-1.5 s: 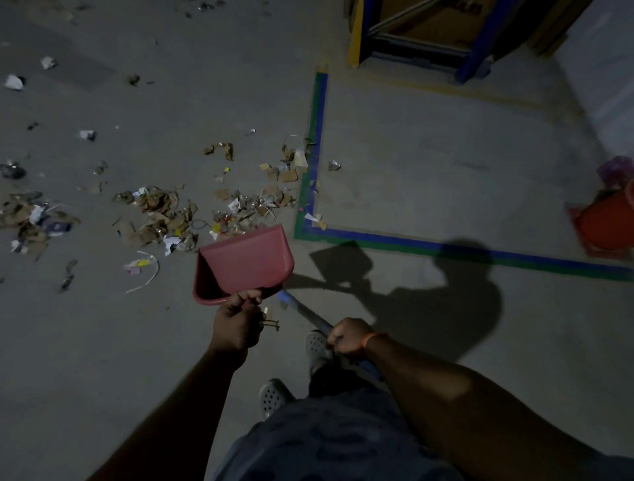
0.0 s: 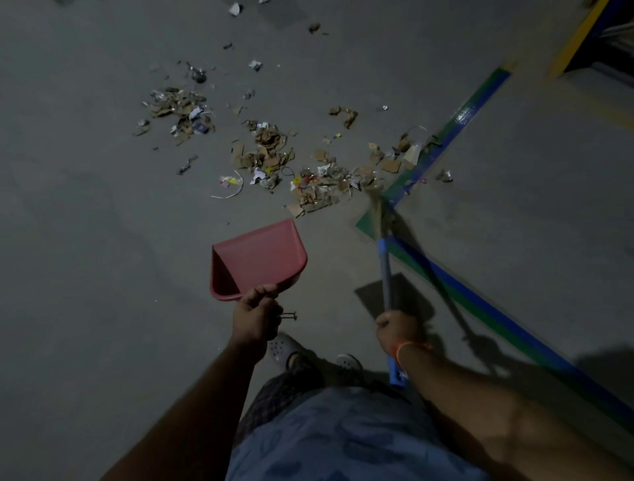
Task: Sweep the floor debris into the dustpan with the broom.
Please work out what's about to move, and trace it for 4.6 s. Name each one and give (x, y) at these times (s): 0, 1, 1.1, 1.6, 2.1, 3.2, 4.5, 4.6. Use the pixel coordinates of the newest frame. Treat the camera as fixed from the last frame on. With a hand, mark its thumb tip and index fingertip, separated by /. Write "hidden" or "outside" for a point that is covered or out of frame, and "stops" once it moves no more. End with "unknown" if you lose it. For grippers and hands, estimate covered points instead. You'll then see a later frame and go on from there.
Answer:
red plastic dustpan: (259, 261) (214, 197) (214, 192) (240, 169) (205, 177) (155, 162) (133, 106) (128, 108)
grass broom with blue and grey handle: (383, 260) (309, 218) (325, 204) (342, 149) (259, 185) (231, 149) (223, 100) (200, 103)
pile of cardboard and paper scraps: (312, 177) (290, 146) (299, 141) (309, 118) (309, 118) (264, 107) (268, 60) (265, 61)
left hand: (272, 305)/(276, 294) (226, 238)/(230, 227) (228, 232)/(232, 221) (255, 203)/(259, 194) (225, 208)/(226, 199) (174, 195)/(175, 185) (148, 134)/(151, 125) (142, 135)/(144, 126)
right hand: (382, 328)/(377, 326) (315, 255)/(318, 259) (324, 240)/(326, 246) (342, 207)/(335, 205) (290, 214)/(283, 220) (252, 195)/(241, 196) (226, 145)/(220, 144) (214, 145)/(206, 144)

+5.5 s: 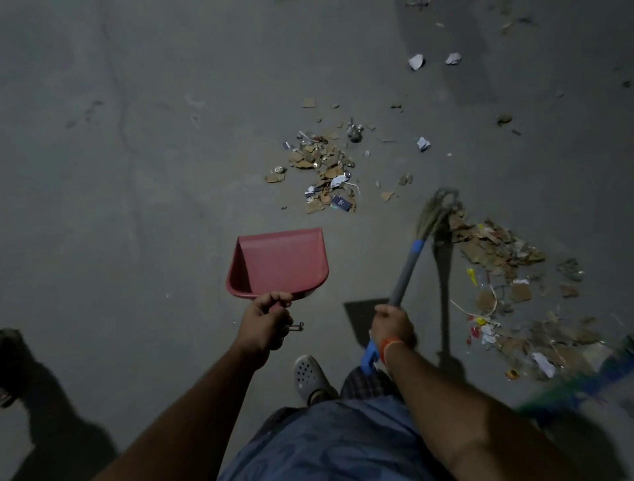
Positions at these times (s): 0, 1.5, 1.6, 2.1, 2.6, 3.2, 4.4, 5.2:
red plastic dustpan: (278, 263) (267, 150) (260, 145) (214, 119) (205, 109) (218, 99) (269, 66) (215, 97)
grass broom with blue and grey handle: (411, 262) (365, 171) (344, 165) (255, 167) (305, 154) (282, 117) (353, 109) (275, 145)
pile of cardboard and paper scraps: (505, 283) (476, 235) (476, 235) (476, 235) (390, 137) (392, 126) (421, 95) (473, 237)
left hand: (284, 316)/(290, 303) (265, 191)/(272, 181) (257, 185)/(265, 176) (213, 156)/(218, 147) (199, 144)/(206, 135) (213, 135)/(219, 126) (259, 93)/(264, 92) (205, 126)/(211, 122)
right hand: (379, 316)/(372, 310) (336, 222)/(331, 216) (323, 221)/(317, 214) (259, 199)/(251, 199) (286, 180)/(281, 176) (270, 168)/(261, 160) (315, 147)/(314, 144) (257, 182)/(251, 173)

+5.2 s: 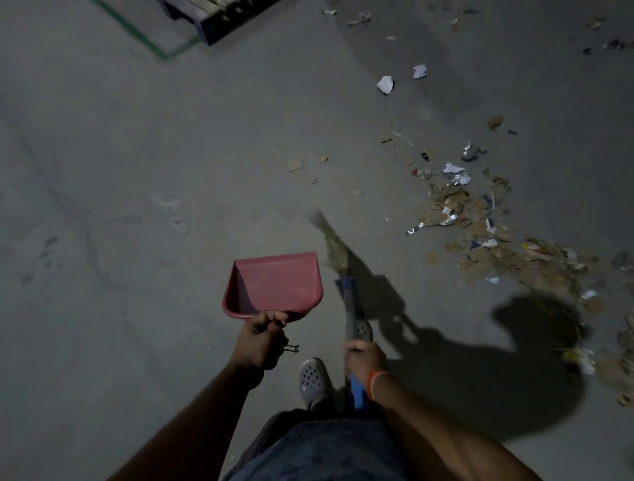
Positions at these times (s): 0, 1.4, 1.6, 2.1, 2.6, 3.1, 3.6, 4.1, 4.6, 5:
red plastic dustpan: (273, 285) (241, 146) (250, 129) (276, 102) (313, 33) (348, 14) outside outside outside outside
grass broom with blue and grey handle: (350, 297) (311, 171) (348, 171) (349, 125) (375, 97) (454, 83) (398, 18) outside (408, 35) (432, 37)
pile of cardboard and paper scraps: (520, 261) (520, 261) (520, 261) (520, 261) (520, 261) (496, 103) (511, 229) stops
white paper scrap: (385, 85) (385, 85) (385, 85) (385, 85) (385, 85) (385, 85) (385, 85) outside (442, 7) hidden
left hand: (278, 332)/(285, 325) (241, 179)/(247, 175) (247, 163)/(254, 158) (269, 135)/(275, 131) (306, 61)/(311, 65) (335, 45)/(344, 39) (323, 4)/(331, 0) outside outside outside
right hand: (349, 356)/(340, 350) (307, 214)/(299, 209) (329, 199)/(322, 199) (329, 178)/(328, 174) (357, 123)/(355, 120) (403, 99)/(408, 104) (365, 55)/(367, 50) (345, 17)/(344, 15) (386, 39)/(383, 46) (392, 58)/(396, 63)

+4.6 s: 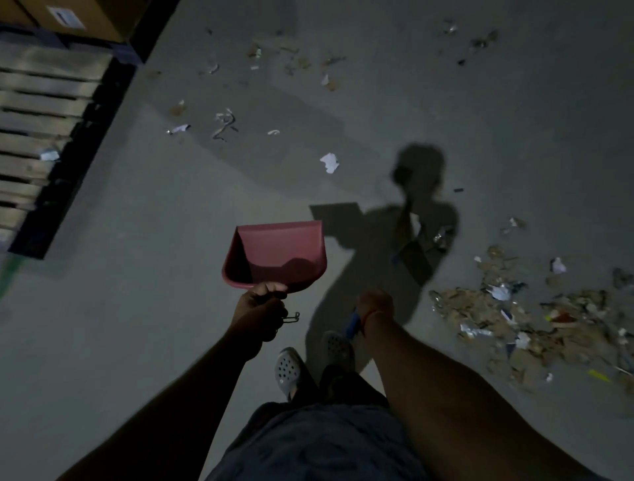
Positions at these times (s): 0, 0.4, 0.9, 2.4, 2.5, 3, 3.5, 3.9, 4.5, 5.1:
red plastic dustpan: (275, 255) (323, 249) (349, 259) (606, 417) outside outside outside outside outside outside
grass broom with blue and grey handle: (388, 275) (425, 268) (399, 297) (616, 430) outside outside outside outside outside outside
pile of cardboard and paper scraps: (535, 325) (535, 325) (535, 325) (617, 367) (627, 365) outside outside outside outside outside
left hand: (278, 305)/(286, 295) (322, 299)/(331, 290) (347, 309)/(356, 301) (598, 474)/(616, 467) outside outside outside outside outside outside
right hand: (364, 296)/(360, 296) (397, 332)/(396, 321) (397, 341)/(391, 337) (611, 471)/(602, 469) outside outside outside outside outside outside

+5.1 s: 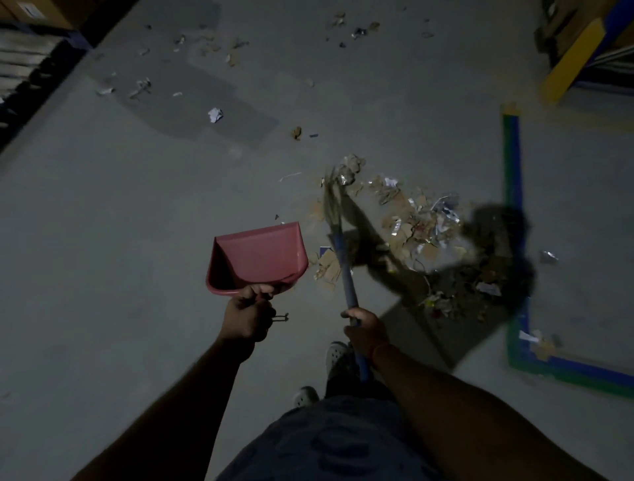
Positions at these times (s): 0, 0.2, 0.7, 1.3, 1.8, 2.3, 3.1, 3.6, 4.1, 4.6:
red plastic dustpan: (258, 259) (240, 298) (244, 340) (342, 328) (393, 317) (380, 327) (338, 332) (292, 302) (196, 275) (159, 234)
grass broom with blue and grey handle: (343, 258) (307, 293) (350, 346) (457, 294) (456, 308) (446, 305) (432, 322) (401, 273) (272, 271) (288, 215)
pile of cardboard and paper scraps: (431, 238) (415, 253) (413, 273) (489, 260) (519, 266) (519, 266) (493, 264) (449, 248) (389, 233) (355, 203)
left hand: (266, 306)/(272, 296) (253, 346)/(258, 336) (256, 393)/(263, 382) (355, 381)/(364, 372) (403, 371)/(413, 362) (395, 381)/(401, 369) (355, 382)/(362, 371) (305, 351)/(311, 341) (211, 319)/(215, 310) (174, 270)/(176, 264)
right hand: (349, 329)/(342, 318) (336, 367)/(326, 356) (360, 398)/(354, 386) (445, 359)/(440, 347) (469, 387)/(457, 371) (463, 385)/(451, 369) (436, 378)/(428, 368) (386, 346)/(380, 333) (295, 327)/(285, 322) (269, 259)/(266, 253)

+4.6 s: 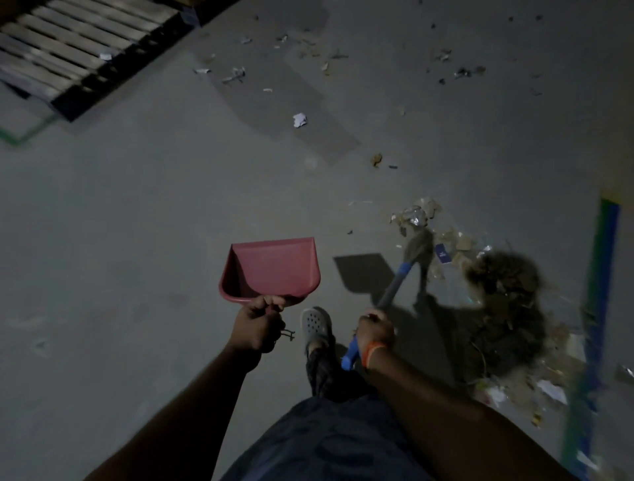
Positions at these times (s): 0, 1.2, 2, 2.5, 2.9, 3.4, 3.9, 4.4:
red plastic dustpan: (270, 270) (113, 74) (58, 13) outside outside outside outside outside
grass broom with blue and grey handle: (398, 279) (199, 66) (157, 57) outside outside outside outside outside
pile of cardboard and paper scraps: (490, 298) (309, 113) hidden hidden hidden hidden hidden hidden
small pale blue wrapper: (105, 57) (105, 57) (105, 57) (105, 57) (105, 57) outside outside outside
left hand: (276, 314)/(282, 309) (130, 107)/(133, 97) (75, 36)/(73, 29) (50, 3)/outside outside outside outside outside
right hand: (365, 321)/(362, 312) (208, 125)/(197, 114) (162, 74)/(162, 78) (132, 33)/(130, 30) outside outside outside (56, 1)/outside

